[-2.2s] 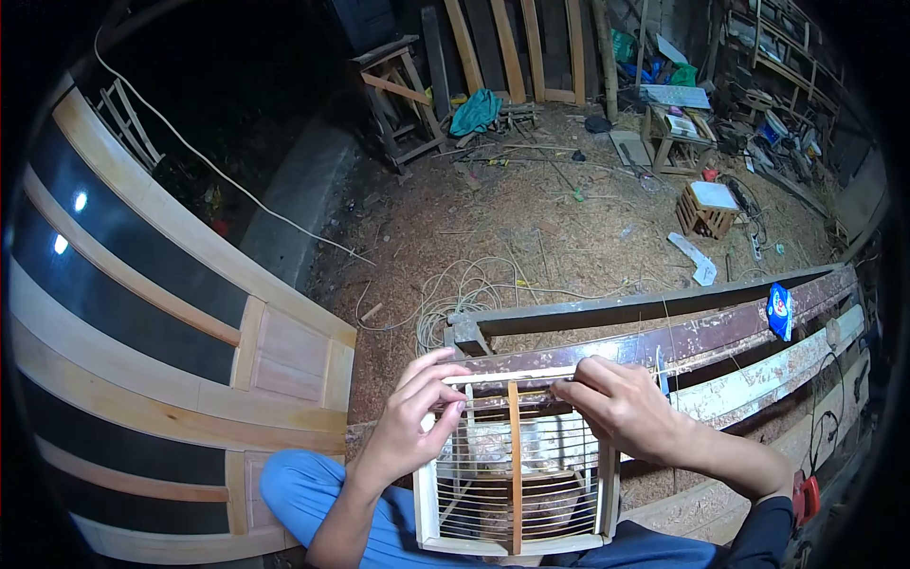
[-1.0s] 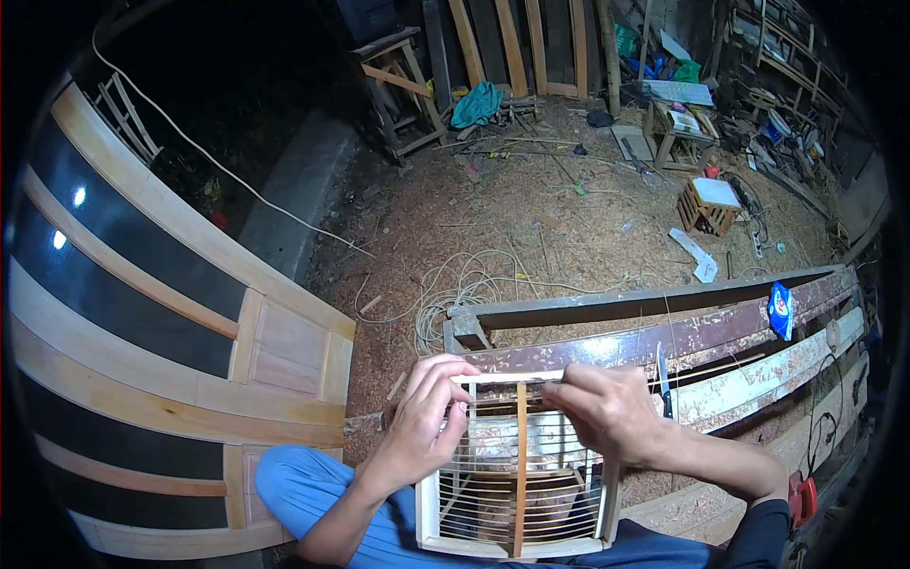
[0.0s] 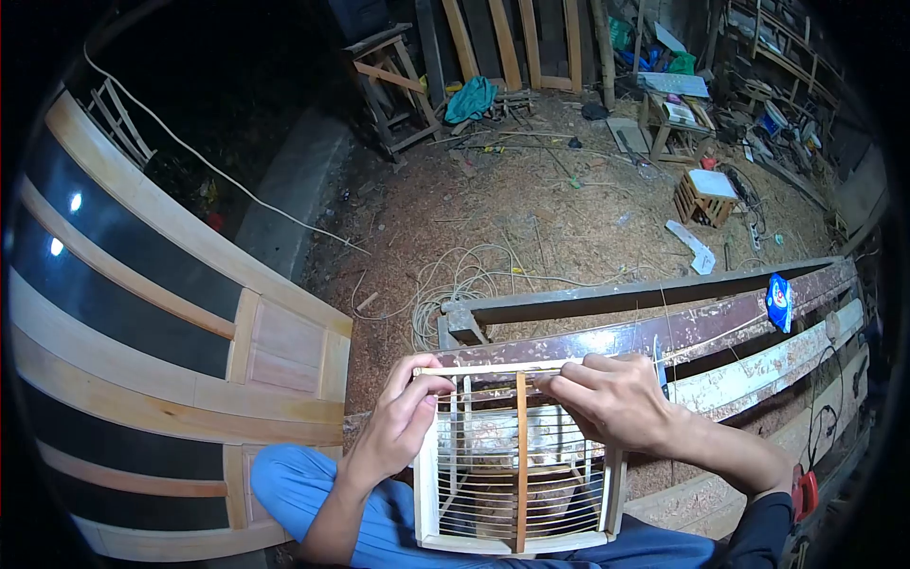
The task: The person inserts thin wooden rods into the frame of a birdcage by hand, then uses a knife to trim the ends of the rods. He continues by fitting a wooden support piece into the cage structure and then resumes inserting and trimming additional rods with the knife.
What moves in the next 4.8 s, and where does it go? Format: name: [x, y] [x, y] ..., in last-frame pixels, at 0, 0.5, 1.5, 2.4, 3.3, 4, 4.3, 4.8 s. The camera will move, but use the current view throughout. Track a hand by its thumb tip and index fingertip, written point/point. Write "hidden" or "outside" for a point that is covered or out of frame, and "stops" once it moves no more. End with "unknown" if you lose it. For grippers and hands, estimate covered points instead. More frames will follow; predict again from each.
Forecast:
wooden birdcage: [518, 459] [525, 453] [540, 459] [517, 435] [500, 442] [460, 393] [471, 391] [476, 395]
thin wooden rod: [540, 384] [552, 381] [562, 389] [622, 375] hidden hidden hidden hidden
left hand: [436, 396]/[446, 388] [443, 391]/[452, 385] [549, 402]/[547, 367] [507, 379]/[495, 350] [412, 387]/[407, 349] [426, 363]/[414, 317] [475, 384]/[457, 352] [490, 343]/[482, 321]
right hand: [560, 393]/[555, 383] [578, 388]/[568, 375] [583, 396]/[574, 380] [638, 378]/[641, 370] [587, 381]/[597, 346] [562, 398]/[616, 325] [563, 415]/[627, 344] [604, 415]/[605, 375]

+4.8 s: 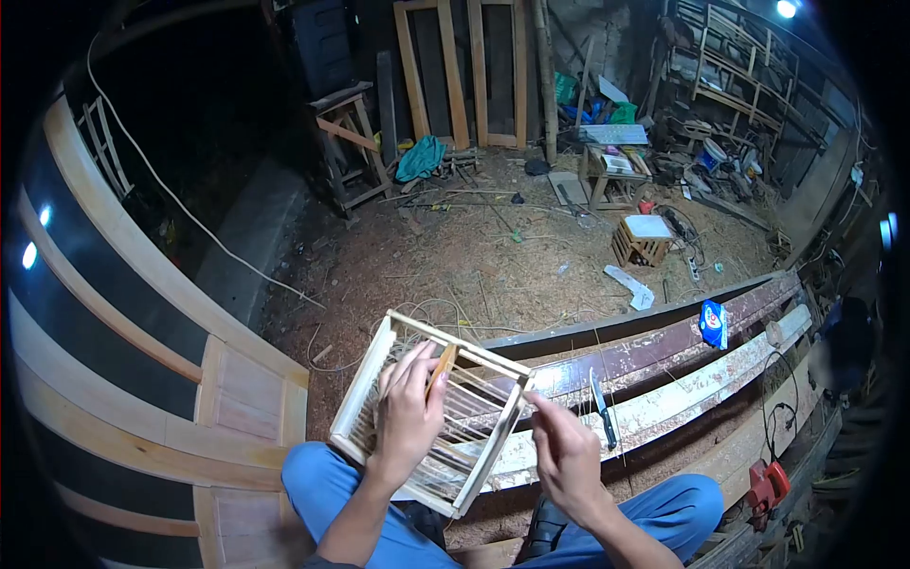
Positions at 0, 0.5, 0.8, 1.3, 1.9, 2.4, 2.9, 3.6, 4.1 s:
thin wooden rod: hidden [570, 379] [602, 321] [580, 348] [573, 394] [509, 390] [509, 393] [611, 429] [611, 428]
left hand: [442, 374]/[435, 358] [446, 387]/[445, 370] [454, 382]/[446, 359] [453, 393]/[426, 340] [438, 383]/[437, 366] [447, 385]/[448, 375] [441, 392]/[436, 378] [432, 401]/[428, 366] [432, 399]/[428, 367]
right hand: [534, 419]/[529, 389] [571, 369]/[583, 332] [595, 326]/[589, 311] [586, 349]/[585, 343] [582, 396]/[589, 391] [515, 408]/[508, 388] [515, 405]/[511, 390] [522, 407]/[520, 398] [522, 408]/[520, 399]

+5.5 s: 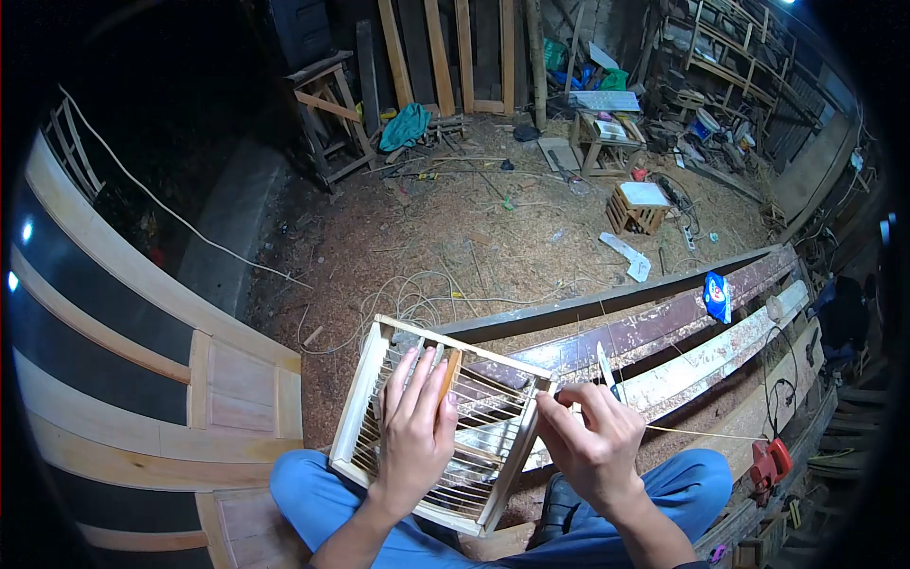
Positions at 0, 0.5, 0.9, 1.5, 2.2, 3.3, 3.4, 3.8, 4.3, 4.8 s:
wooden birdcage: [442, 424] [441, 425] [443, 427] [432, 433] [428, 437] stops
thin wooden rod: [650, 427] [642, 429] [629, 434] [589, 435] [587, 421] [576, 414] [575, 409] [578, 404] [576, 404] [576, 411]
left hand: [448, 397]/[441, 360] [448, 398]/[441, 359] [453, 404]/[446, 365] [456, 412]/[450, 376] [450, 413]/[446, 376] [442, 413]/[435, 377] stops
right hand: [540, 421]/[543, 396] [546, 403]/[540, 393] [530, 409]/[528, 391] [490, 396]/[488, 385] [482, 396]/[478, 378] [477, 396]/[469, 378] [479, 397]/[471, 377] stops

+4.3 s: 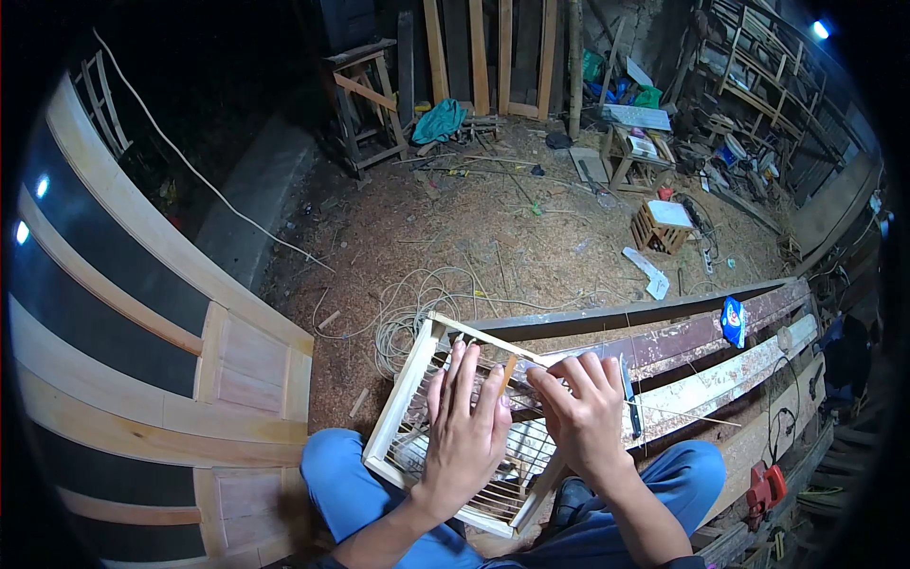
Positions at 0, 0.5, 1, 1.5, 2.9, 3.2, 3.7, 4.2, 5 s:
wooden birdcage: [476, 424] [475, 426] [475, 426] hidden [471, 423] [470, 424] [469, 424] [472, 410] [513, 422]
thin wooden rod: [628, 403] [628, 410] [627, 413] [625, 421] [613, 408] [607, 406] [628, 399] [635, 404] [614, 365]
right hand: [540, 389]/[536, 366] [540, 391]/[538, 369] [534, 386]/[534, 374] [536, 388]/[531, 373] [531, 379]/[528, 365] [521, 382]/[522, 359] [541, 382]/[542, 366] [564, 381]/[559, 359] [625, 370]/[617, 359]

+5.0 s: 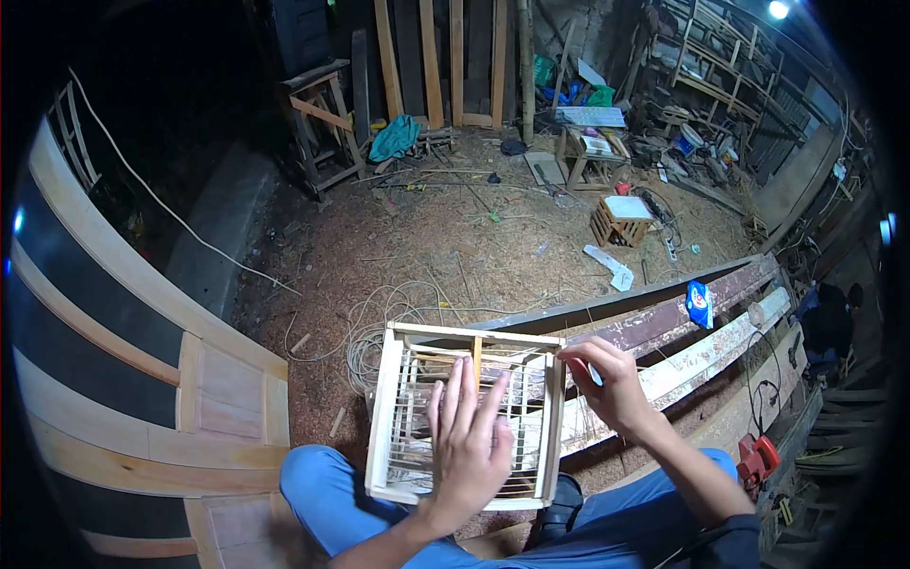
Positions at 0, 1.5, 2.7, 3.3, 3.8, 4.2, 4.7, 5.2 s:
wooden birdcage: [468, 418] [463, 453] stops
thin wooden rod: [563, 356] [550, 405] [547, 392] stops
left hand: [503, 419]/[501, 368] [532, 415]/[537, 400] [530, 404]/[525, 395] [528, 392]/[520, 385] [531, 392]/[518, 385] [527, 393]/[528, 368] [530, 393]/[535, 359] [532, 393]/[524, 376]
right hand: [576, 360]/[565, 350] [549, 422]/[558, 403] [561, 408]/[564, 394] [551, 393]/[557, 385] [557, 396]/[561, 384] [561, 399]/[559, 384] [555, 402]/[558, 392] [564, 420]/[554, 395]

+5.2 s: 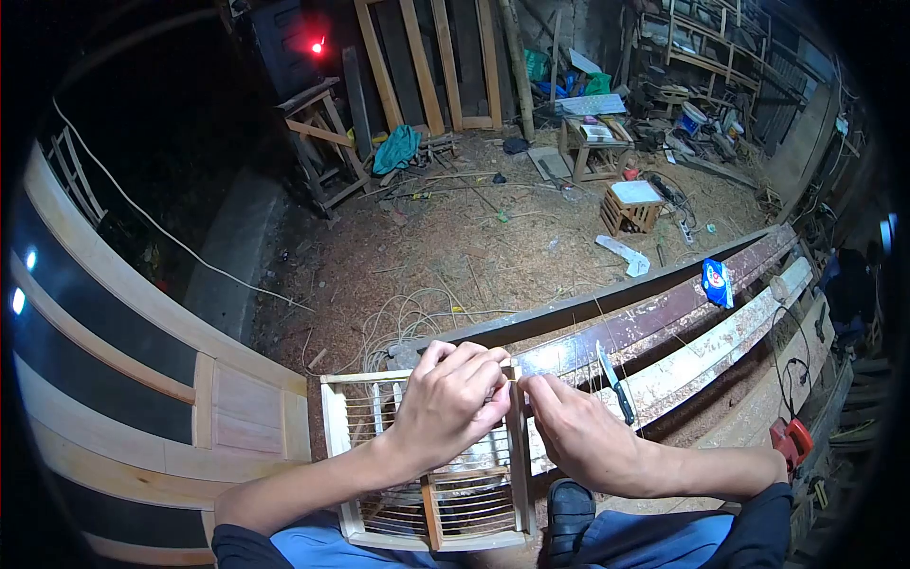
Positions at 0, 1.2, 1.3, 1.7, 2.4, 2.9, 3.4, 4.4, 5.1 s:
wooden birdcage: [427, 458] [423, 457] [424, 457] [424, 455] [427, 456] [426, 455] [427, 454] [427, 452] [454, 423]
thin wooden rod: [520, 383] [516, 374] [514, 372] [515, 379] [523, 439] [532, 447] [513, 410] [575, 427] [572, 400]
right hand: [548, 421]/[531, 392] [537, 405]/[526, 379] [542, 393]/[527, 372] [525, 400]/[522, 379] [510, 403]/[523, 395] [512, 410]/[525, 398] [515, 420]/[521, 404] [552, 400]/[561, 395] [558, 379]/[557, 371]

